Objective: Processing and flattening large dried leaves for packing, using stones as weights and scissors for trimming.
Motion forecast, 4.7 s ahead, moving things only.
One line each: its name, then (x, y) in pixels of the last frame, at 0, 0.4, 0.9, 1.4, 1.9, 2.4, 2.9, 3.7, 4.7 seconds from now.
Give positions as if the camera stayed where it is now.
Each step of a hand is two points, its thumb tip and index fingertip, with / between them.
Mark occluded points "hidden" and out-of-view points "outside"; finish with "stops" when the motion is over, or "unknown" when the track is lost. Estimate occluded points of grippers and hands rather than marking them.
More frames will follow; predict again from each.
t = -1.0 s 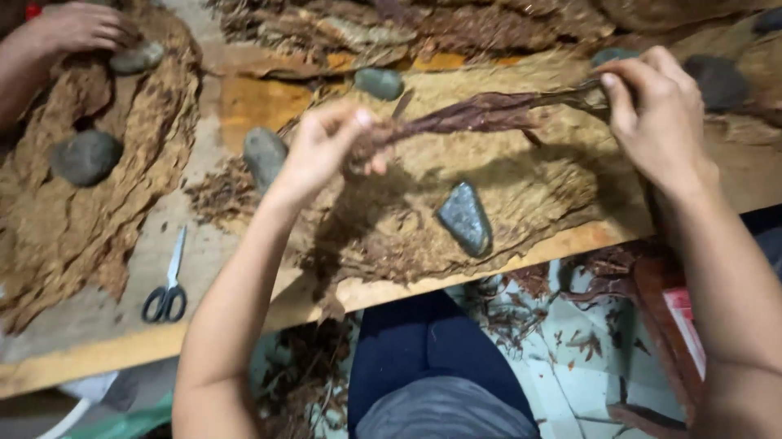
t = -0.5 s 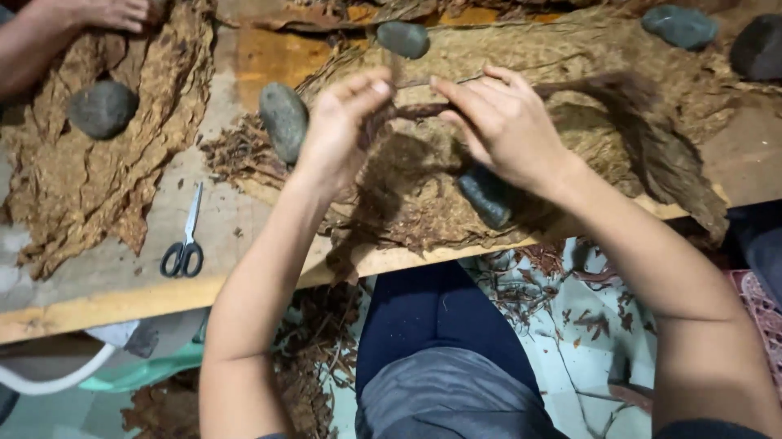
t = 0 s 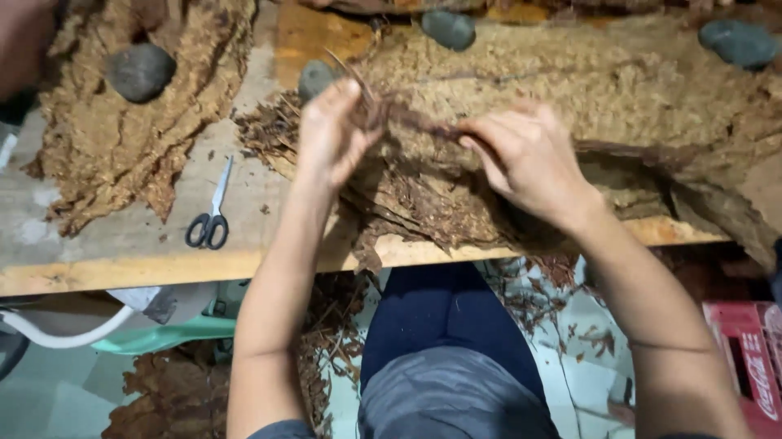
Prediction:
long dark brown dried leaf: (599, 154) (583, 155) (584, 161) (600, 174) (636, 184) (635, 205) (630, 202) (622, 201) (598, 194)
black-handled scissors: (214, 212) (214, 212) (217, 214) (366, 224) (400, 202) (421, 183) (423, 214) (401, 182) (273, 346)
left hand: (356, 84)/(355, 92) (345, 146)/(325, 125) (213, 241)/(199, 224) (379, 250)/(360, 218) (386, 237)/(374, 194) (416, 195)/(400, 159) (424, 238)/(412, 193) (411, 215)/(402, 189) (268, 391)/(259, 316)
right hand: (464, 139)/(458, 130) (405, 132)/(399, 124) (408, 114)/(407, 113) (424, 136)/(421, 123) (440, 138)/(436, 125) (423, 162)/(420, 151) (436, 123)/(432, 107) (422, 164)/(410, 156) (464, 198)/(457, 166)

